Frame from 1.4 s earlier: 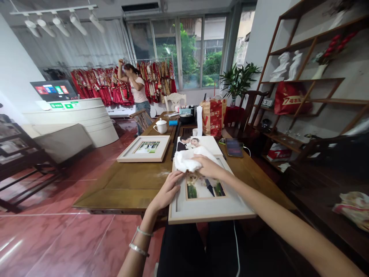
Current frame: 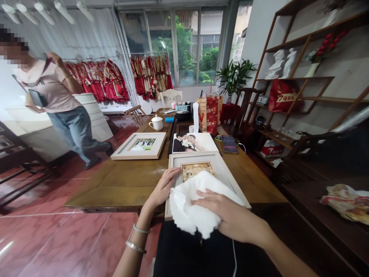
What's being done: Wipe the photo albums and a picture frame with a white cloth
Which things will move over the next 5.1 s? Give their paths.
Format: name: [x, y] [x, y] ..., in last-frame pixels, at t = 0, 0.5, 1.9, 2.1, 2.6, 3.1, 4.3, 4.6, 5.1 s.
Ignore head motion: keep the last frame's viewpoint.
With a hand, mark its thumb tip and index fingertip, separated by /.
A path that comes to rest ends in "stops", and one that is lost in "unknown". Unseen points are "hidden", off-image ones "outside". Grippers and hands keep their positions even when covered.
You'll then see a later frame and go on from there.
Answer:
white cloth: [199, 201] [219, 156] [200, 185] [220, 183] [198, 175] [222, 163] [211, 158] [214, 194] [210, 163]
right hand: [215, 217]/[192, 205] [225, 167]/[212, 159] [214, 203]/[194, 195] [236, 192]/[215, 185] [203, 191]/[192, 186] [230, 177]/[215, 166] [213, 174]/[201, 163] [232, 207]/[208, 197] [209, 177]/[198, 166]

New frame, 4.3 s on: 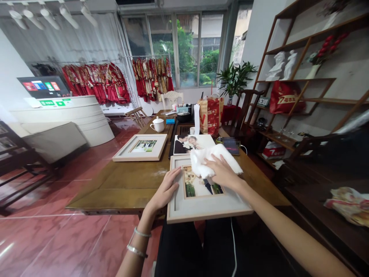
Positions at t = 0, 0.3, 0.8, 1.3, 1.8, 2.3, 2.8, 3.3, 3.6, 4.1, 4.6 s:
white cloth: [212, 160] [217, 197] [211, 165] [223, 197] [216, 157] [192, 158] [215, 161] [218, 199] [221, 176] [213, 200] [219, 163]
right hand: [215, 177]/[202, 165] [235, 211]/[210, 200] [211, 180]/[199, 168] [238, 207]/[215, 200] [212, 167]/[202, 158] [195, 169]/[186, 162] [214, 176]/[203, 163] [237, 213]/[211, 205] [228, 195]/[209, 181] [229, 221]/[202, 208] [226, 179]/[211, 167]

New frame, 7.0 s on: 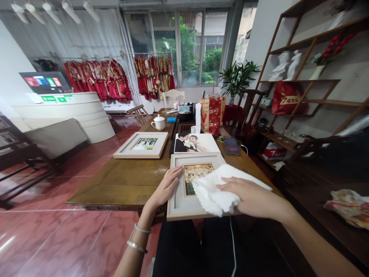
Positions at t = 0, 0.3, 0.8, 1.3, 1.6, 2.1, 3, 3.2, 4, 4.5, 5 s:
white cloth: [223, 189] [217, 163] [211, 199] [217, 155] [218, 173] [220, 162] [218, 159] [207, 165] [203, 181] [227, 193] [219, 163]
right hand: [237, 202]/[216, 191] [211, 176]/[204, 162] [227, 219]/[201, 205] [223, 169]/[211, 159] [228, 187]/[211, 179] [226, 176]/[213, 166] [218, 171]/[207, 157] [206, 178]/[194, 163] [209, 195]/[198, 184] [246, 209]/[220, 194] [222, 181]/[207, 167]

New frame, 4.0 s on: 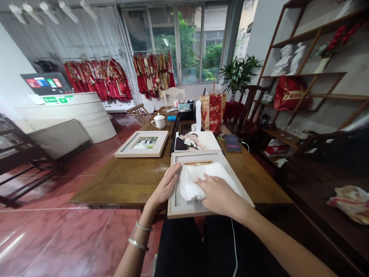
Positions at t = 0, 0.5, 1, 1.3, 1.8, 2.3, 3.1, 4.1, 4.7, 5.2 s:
white cloth: [203, 180] [227, 192] [219, 161] [220, 187] [212, 156] [216, 196] [217, 196] [209, 190] [216, 162] [219, 188]
left hand: [177, 176]/[183, 166] [178, 180]/[183, 168] [179, 180]/[186, 171] [179, 179]/[186, 171] [179, 180]/[186, 171] [178, 181]/[185, 170] [176, 182]/[184, 168] [174, 186]/[183, 168] [175, 185]/[184, 168] [178, 177]/[184, 168]
right hand: [209, 194]/[198, 182] [246, 207]/[220, 193] [222, 179]/[207, 165] [236, 210]/[210, 195] [220, 171]/[209, 159] [239, 210]/[216, 200] [243, 206]/[220, 197] [223, 202]/[203, 197] [222, 178]/[205, 166] [230, 204]/[210, 194]

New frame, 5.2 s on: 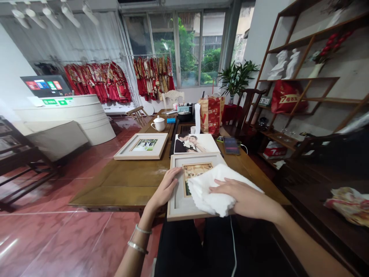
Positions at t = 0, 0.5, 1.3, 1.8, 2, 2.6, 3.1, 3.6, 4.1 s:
white cloth: [218, 189] [214, 199] [185, 158] [226, 160] [215, 170] [223, 178] [205, 195] [221, 158] [229, 194]
right hand: [229, 205]/[209, 195] [223, 220]/[196, 210] [189, 168]/[176, 164] [227, 172]/[214, 161] [214, 185]/[200, 173] [232, 193]/[213, 184] [218, 213]/[195, 207] [226, 171]/[212, 160] [244, 216]/[217, 196]

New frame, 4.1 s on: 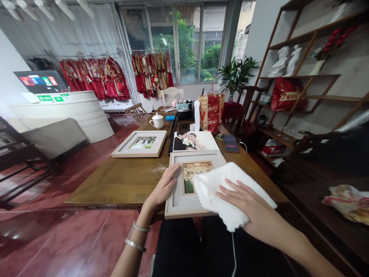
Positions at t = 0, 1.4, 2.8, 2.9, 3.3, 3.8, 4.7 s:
white cloth: [228, 192] [210, 169] [231, 177] [228, 165] [184, 156] [220, 153] [215, 170]
left hand: [175, 179]/[181, 165] [176, 175]/[179, 164] [176, 182]/[182, 167] [176, 182]/[184, 170] stops
right hand: [243, 214]/[216, 194] [208, 183]/[198, 170] [241, 192]/[219, 178] [233, 178]/[217, 165] [186, 168]/[176, 160] [221, 165]/[212, 155] [226, 185]/[208, 173]

